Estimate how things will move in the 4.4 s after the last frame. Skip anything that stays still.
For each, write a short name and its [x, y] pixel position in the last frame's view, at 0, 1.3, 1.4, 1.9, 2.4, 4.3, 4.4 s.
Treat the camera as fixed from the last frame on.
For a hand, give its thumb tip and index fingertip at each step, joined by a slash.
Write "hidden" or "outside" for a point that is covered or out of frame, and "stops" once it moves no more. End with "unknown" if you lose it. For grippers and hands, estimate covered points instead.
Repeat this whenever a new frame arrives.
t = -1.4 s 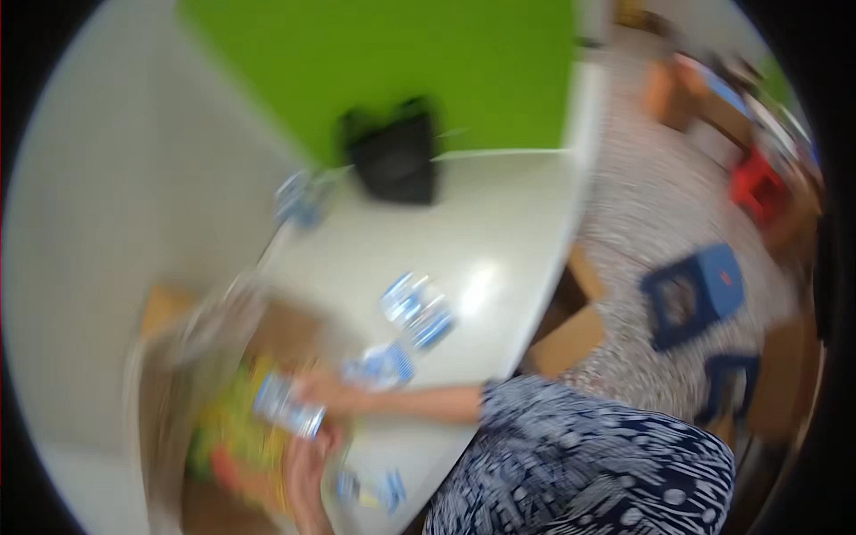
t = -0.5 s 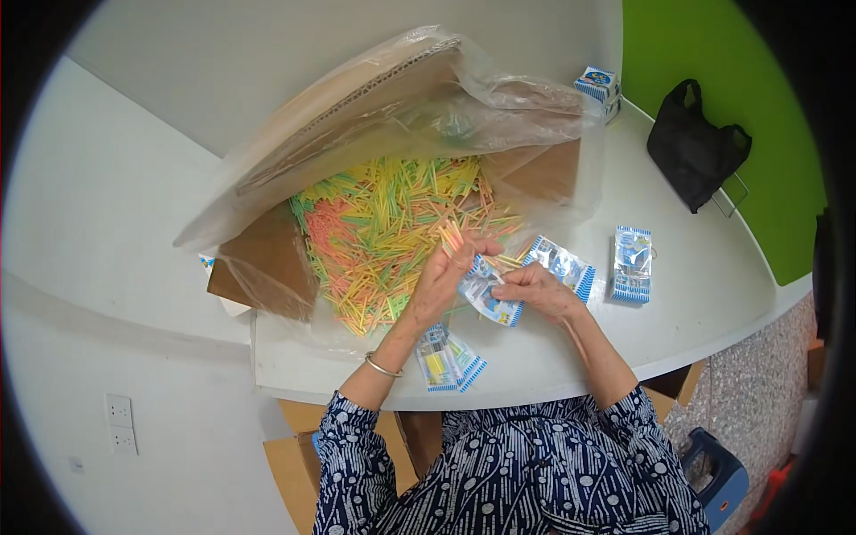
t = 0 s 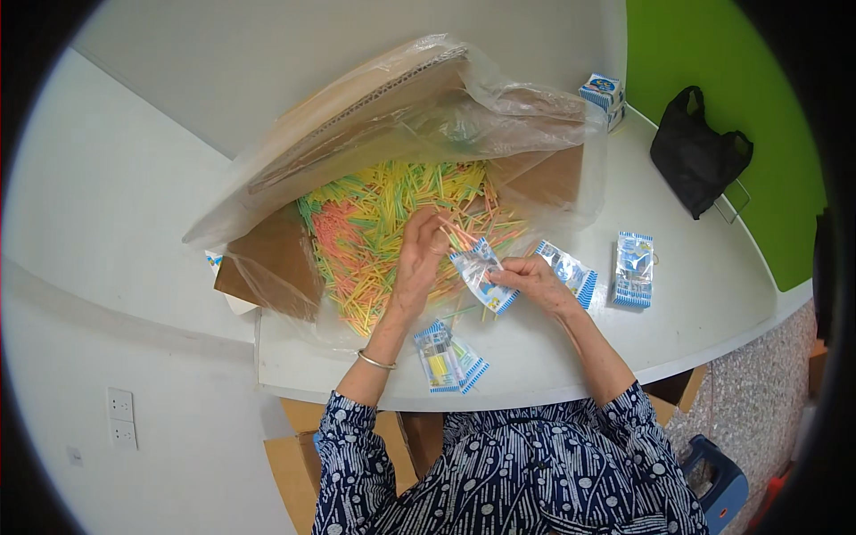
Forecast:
blue and clear plastic packet: [484, 276] [442, 342] [433, 354] [434, 369] stops
blue and clear plastic packet: [567, 272] [567, 272] [548, 272] [545, 272] [501, 311] [497, 248] [494, 243]
bunch of orange and yellow sticks: [461, 239] [447, 346] [436, 356] hidden hidden [434, 359] [434, 359]
left hand: [443, 235]/[440, 208] [436, 326]/[435, 304] [429, 341]/[427, 320] [491, 286]/[479, 255] [498, 292]/[494, 286] [417, 224]/[418, 225] [418, 221]/[423, 223]
right hand: [492, 277]/[488, 282] [515, 300]/[522, 265] [551, 271]/[560, 246] [560, 258]/[567, 243] [517, 301]/[520, 294] [501, 252]/[491, 254] [497, 247]/[486, 248]

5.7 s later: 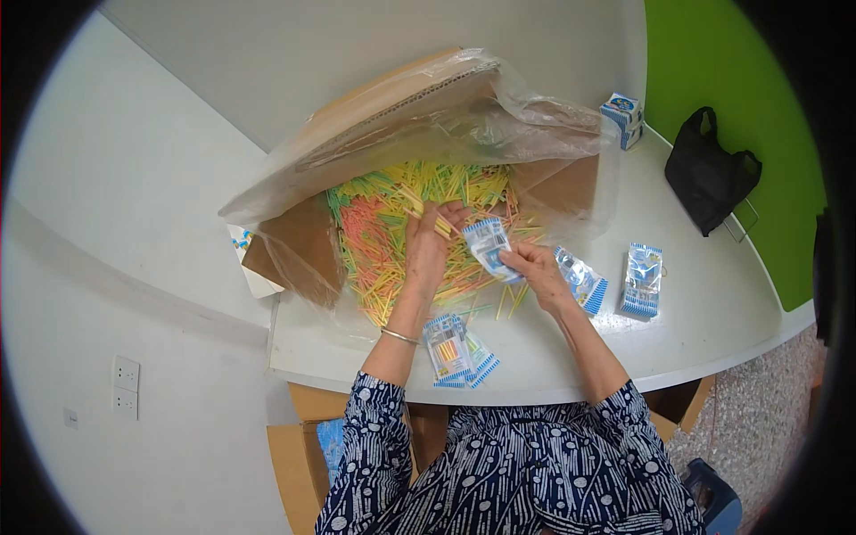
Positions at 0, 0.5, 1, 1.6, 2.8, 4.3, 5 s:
blue and clear plastic packet: [492, 250] [505, 276] [508, 281] [514, 284] [556, 245] [515, 302] [462, 344]
bunch of mostly yellow sticks: [428, 211] [453, 222] [458, 232] [478, 248] [544, 254] [508, 312] [452, 349]
left hand: [430, 201]/[444, 204] [456, 209]/[481, 218] [460, 220]/[485, 230] [491, 253]/[504, 251] [521, 332]/[509, 318] [506, 287]/[504, 266] [444, 321]/[440, 305]
right hand: [504, 254]/[499, 260] [513, 281]/[509, 287] [516, 285]/[518, 297] [517, 285]/[513, 291] [544, 256]/[536, 260] [506, 318]/[506, 317] [573, 275]/[576, 263]

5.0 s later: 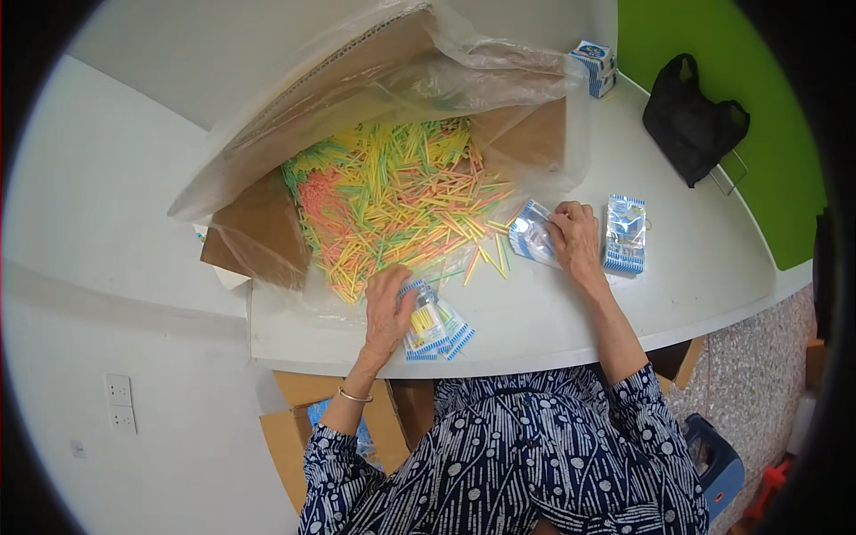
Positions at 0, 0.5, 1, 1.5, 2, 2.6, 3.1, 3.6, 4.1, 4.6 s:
blue and clear plastic packet: [538, 234] [472, 260] [467, 280] [479, 235] [486, 231] [502, 206] [479, 181] [468, 217] [471, 249] [478, 250]
bunch of green and yellow sticks: hidden hidden hidden hidden hidden [381, 170] [440, 197] [402, 192] [435, 202] [439, 211]
left hand: [414, 290]/[408, 274] [471, 258]/[471, 250] [463, 260]/[457, 256] [378, 181]/[363, 181] [374, 178]/[365, 175] [389, 166]/[394, 172] [453, 187]/[450, 184] [385, 172]/[402, 174] [433, 182]/[460, 186] [440, 197]/[464, 194]
right hand: [549, 231]/[552, 218] [500, 259]/[503, 229] [485, 262]/[490, 261] [502, 230]/[513, 242] [501, 231]/[508, 236] [500, 212]/[494, 218] [478, 186]/[467, 185] [491, 210]/[484, 215] [493, 244]/[487, 248] [497, 244]/[490, 247]

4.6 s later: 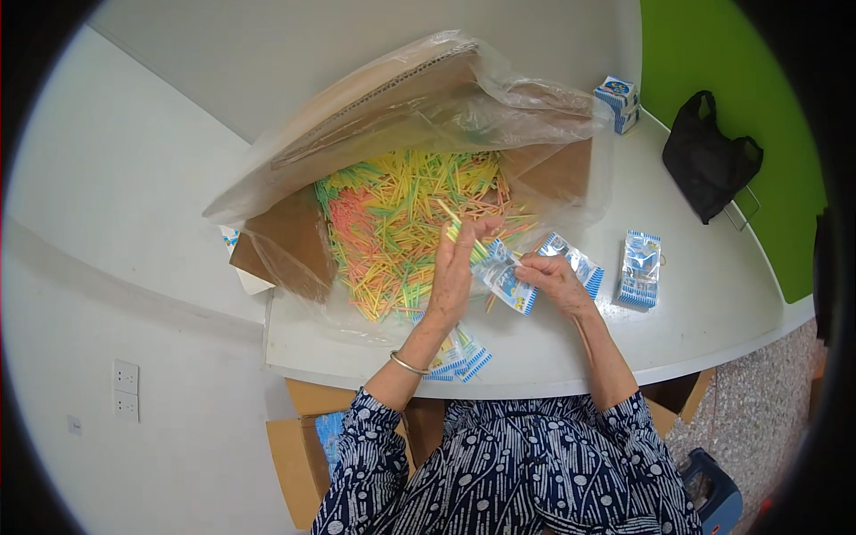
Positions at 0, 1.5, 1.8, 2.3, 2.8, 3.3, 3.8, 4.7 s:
blue and clear plastic packet: [506, 277] [565, 233] [565, 233] [566, 233] [527, 251] [528, 253] [528, 256] [546, 263]
bunch of green and yellow sticks: [467, 237] [550, 236] [549, 236] [548, 236] [521, 257] [519, 261] [518, 263] [503, 260]
small bunch of orange sticks: hidden hidden [515, 267] [504, 266] [484, 191] [485, 199] [490, 200] hidden
left hand: [470, 223]/[492, 222] [513, 298]/[519, 285] [521, 303]/[522, 290] [498, 272]/[497, 264] [494, 202]/[502, 199] [499, 215]/[511, 212] [496, 212]/[504, 214] [468, 222]/[460, 217]
right hand: [519, 271]/[512, 275] [564, 234]/[552, 228] unknown

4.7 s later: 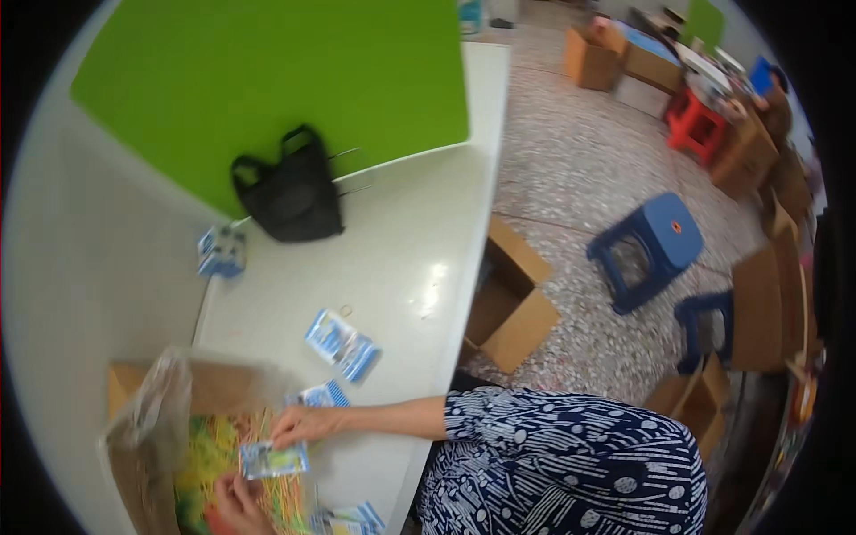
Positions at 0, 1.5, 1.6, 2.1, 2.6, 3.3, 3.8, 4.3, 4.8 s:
blue and clear plastic packet: [274, 460] [269, 487] [275, 494] [327, 531] outside stops
blue and clear plastic packet: [318, 397] [318, 397] [318, 397] [317, 401] [288, 430] [315, 455] [295, 431] [292, 431] [292, 412]
bunch of green and yellow sticks: [281, 461] [293, 472] [299, 483] [340, 525] hidden hidden [337, 529] stops
left hand: [238, 476]/[235, 474] [277, 462]/[252, 449] [284, 467]/[261, 453] [333, 517]/[315, 507] [290, 448]/[273, 441] [298, 457]/[293, 452] [234, 418]/[232, 418] [235, 403]/[231, 400] [235, 419]/[233, 419]
right hand: [278, 449]/[279, 449] [306, 467]/[310, 464] [313, 474]/[321, 470] [328, 395]/[319, 375] [314, 420]/[298, 415] [311, 449]/[316, 444] [297, 421]/[312, 417] [295, 420]/[312, 418] [296, 405]/[314, 406]

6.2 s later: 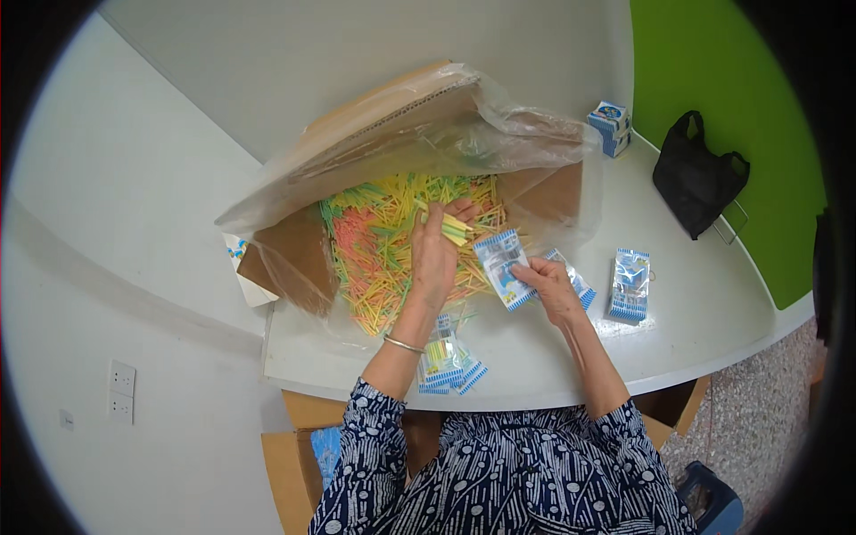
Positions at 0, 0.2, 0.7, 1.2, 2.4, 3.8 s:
blue and clear plastic packet: [506, 269] [505, 284] [507, 291] [510, 292] [504, 298] [439, 353]
blue and clear plastic packet: [570, 278] [570, 278] [570, 278] [570, 278] [570, 278] [541, 276]
bunch of yellow and green sticks: [447, 223] [458, 230] [479, 245] [467, 255] [505, 307] hidden
left hand: [433, 203]/[450, 208] [449, 205]/[471, 211] [477, 225]/[493, 231] [463, 234]/[476, 237] [513, 282]/[507, 249] [525, 274]/[521, 260]
right hand: [515, 264]/[509, 266] [515, 284]/[509, 290] [517, 293]/[507, 292] [519, 295]/[511, 296] [508, 305]/[506, 310] [547, 284]/[548, 273]

